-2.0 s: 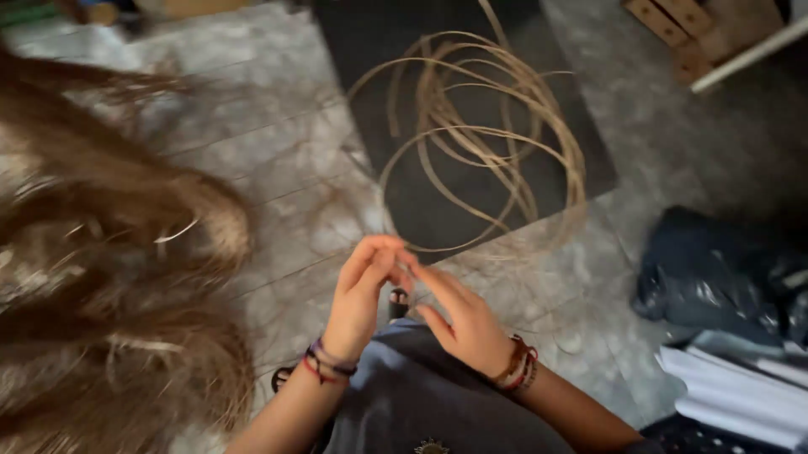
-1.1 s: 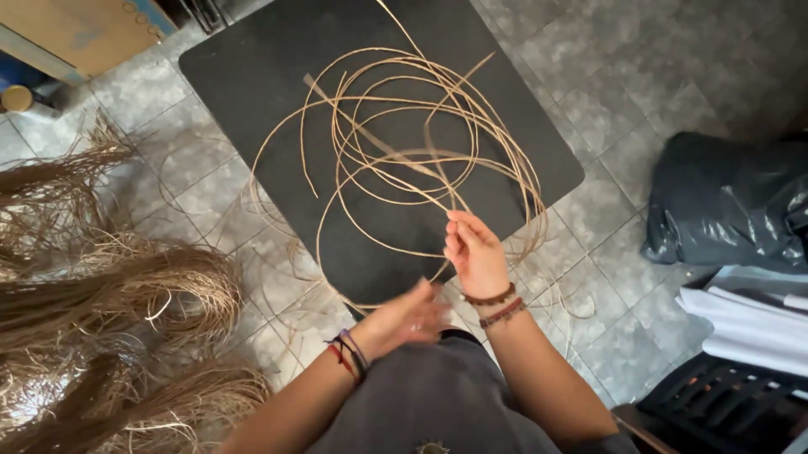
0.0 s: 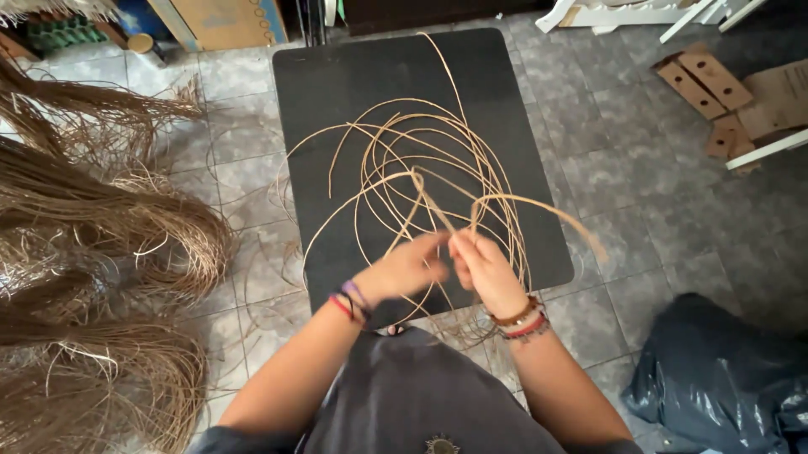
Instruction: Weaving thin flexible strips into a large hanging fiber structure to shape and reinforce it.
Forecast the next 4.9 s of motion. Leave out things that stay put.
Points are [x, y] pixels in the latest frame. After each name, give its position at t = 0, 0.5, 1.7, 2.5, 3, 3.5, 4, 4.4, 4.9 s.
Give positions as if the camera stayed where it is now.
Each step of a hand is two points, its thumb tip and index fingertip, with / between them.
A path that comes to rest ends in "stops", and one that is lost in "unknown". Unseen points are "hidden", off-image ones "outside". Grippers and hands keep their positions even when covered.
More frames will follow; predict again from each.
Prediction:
thin tan fiber strand: [442, 219] [469, 217] [506, 216] [490, 210] [486, 210] [471, 267] [447, 253] [404, 290] [299, 411]
left hand: [449, 272]/[456, 242] [461, 199]/[470, 214] [519, 210]/[512, 234] [502, 207]/[502, 233] [461, 162]/[468, 192] [398, 193]/[422, 206] [366, 242]/[373, 228] [358, 282]/[377, 260] [255, 406]/[292, 379]
right hand: [458, 234]/[451, 254] [485, 232]/[471, 246] [509, 240]/[492, 251] [493, 233]/[486, 260] [520, 232]/[499, 231] [497, 275]/[503, 239] [498, 284]/[489, 318] [427, 303]/[417, 308] [333, 412]/[325, 415]

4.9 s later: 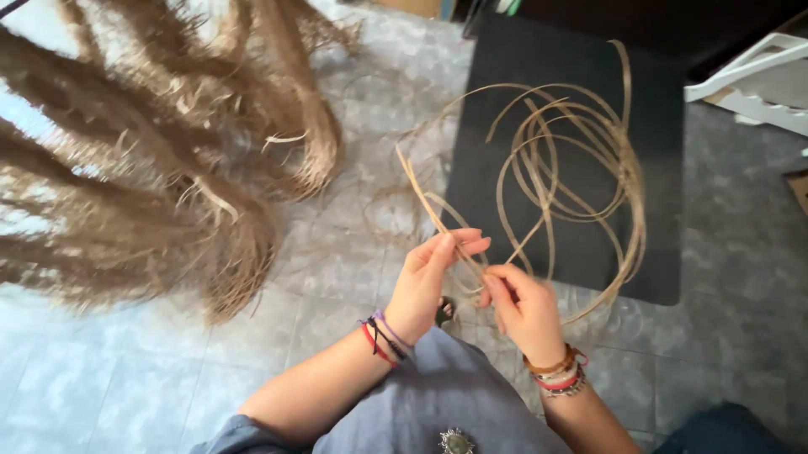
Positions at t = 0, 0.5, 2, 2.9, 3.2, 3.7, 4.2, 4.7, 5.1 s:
thin tan fiber strand: [470, 261] [359, 320] [149, 217] [58, 179] [64, 175] [46, 154] outside [8, 74] [5, 82]
left hand: [450, 236]/[477, 233] [357, 322]/[380, 314] [88, 288]/[100, 270] [34, 211]/[43, 205] [26, 200]/[9, 164] [5, 182]/[19, 173] outside [37, 103]/[45, 116] outside
right hand: [493, 277]/[482, 278] [379, 332]/[369, 340] [205, 180]/[225, 187] [78, 155]/[106, 164] [66, 185]/[79, 189] [83, 130]/[99, 143] outside outside [69, 125]/[65, 113]

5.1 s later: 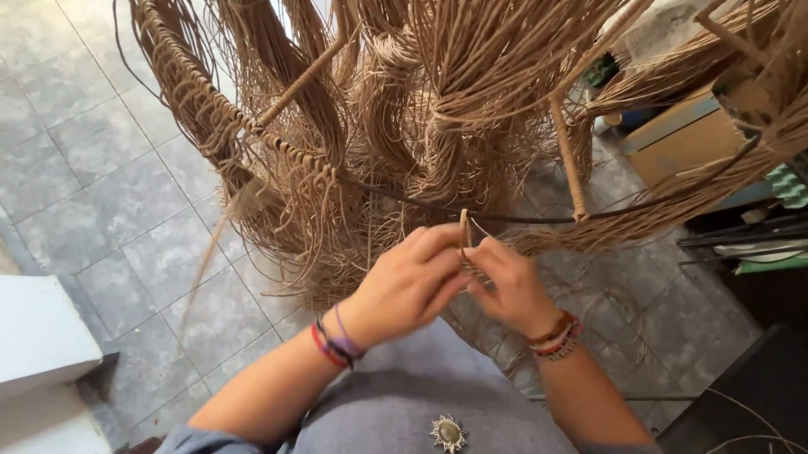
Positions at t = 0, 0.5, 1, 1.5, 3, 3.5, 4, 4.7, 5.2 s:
thin tan fiber strand: [466, 237] [458, 222] [439, 237] [448, 237] [439, 242] [439, 243] [429, 260] [419, 230] [425, 221]
left hand: [473, 277]/[456, 275] [403, 199]/[433, 207] [393, 250]/[384, 241] [418, 216]/[423, 205] [393, 229]/[392, 219] [412, 242]/[414, 226] [371, 249]/[360, 245] [385, 159]/[413, 183] [357, 117]/[362, 160]
right hand: [462, 275]/[460, 255] [486, 242]/[479, 238] [466, 248]/[452, 261] [458, 250]/[448, 260] [451, 254]/[437, 258] [451, 253]/[440, 261] [441, 262]/[429, 264] [438, 245]/[443, 239] [439, 254]/[422, 261]

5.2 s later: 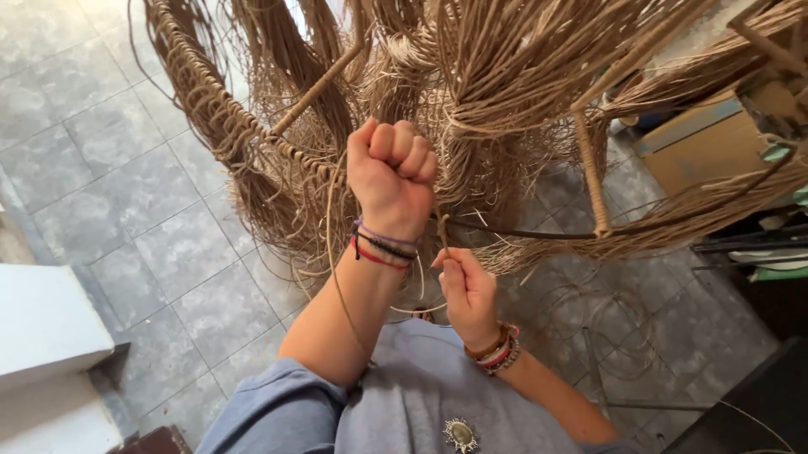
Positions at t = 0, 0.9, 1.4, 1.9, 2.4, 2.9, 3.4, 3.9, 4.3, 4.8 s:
thin tan fiber strand: [439, 227] [401, 238] [396, 189] [404, 188] [361, 215] [310, 199] [350, 213] [329, 198] [325, 188] hidden
left hand: [373, 121]/[377, 165] [360, 270]/[381, 300] [384, 130]/[394, 187] [374, 139]/[388, 195] [365, 218]/[367, 267] [340, 214]/[335, 245] [339, 237]/[362, 227] [340, 182]/[340, 160] [320, 176]/[314, 156] [329, 176]/[333, 151]
right hand: [452, 260]/[434, 266] [434, 265]/[423, 278] [445, 241]/[443, 286] [429, 250]/[430, 289] [442, 232]/[447, 211] [443, 225]/[454, 224] [427, 218]/[439, 207] [354, 190]/[377, 204] [348, 189]/[380, 205] [397, 215]/[402, 199]

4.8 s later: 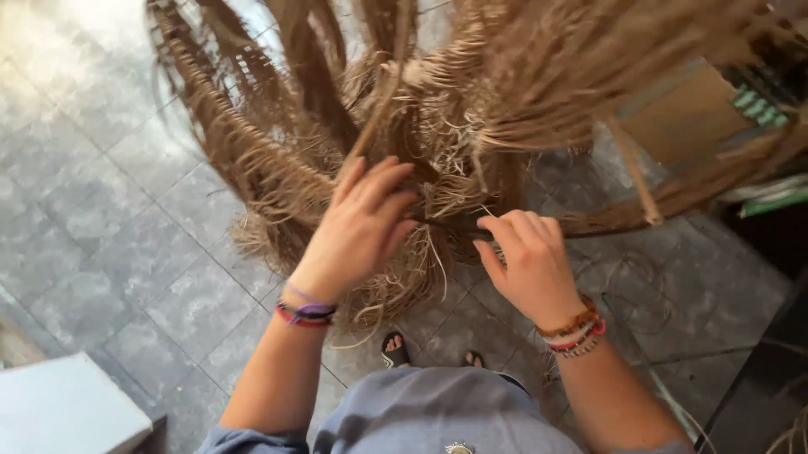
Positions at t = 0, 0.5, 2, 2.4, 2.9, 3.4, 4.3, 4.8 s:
left hand: [418, 223]/[413, 196] [663, 403]/[669, 402] outside outside outside outside outside outside
right hand: [479, 243]/[480, 226] [651, 419]/[666, 391] outside outside outside outside outside outside

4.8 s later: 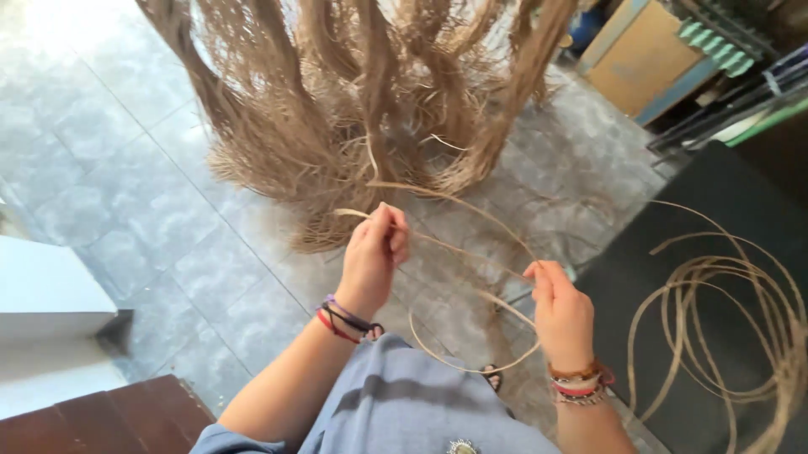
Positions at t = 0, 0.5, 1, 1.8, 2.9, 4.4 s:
thin tan fiber strand: [467, 250] [401, 215] [389, 163] [385, 107] [347, 121] [335, 123]
left hand: [385, 206]/[405, 227] [351, 189]/[370, 208] [367, 154]/[380, 168] [363, 99]/[379, 108] [291, 85]/[316, 77] [299, 133]/[287, 80]
right hand: [541, 273]/[528, 277] [459, 232]/[445, 232] [409, 161]/[400, 168] [399, 105]/[394, 116] [389, 136]/[382, 145] [369, 116]/[377, 127]

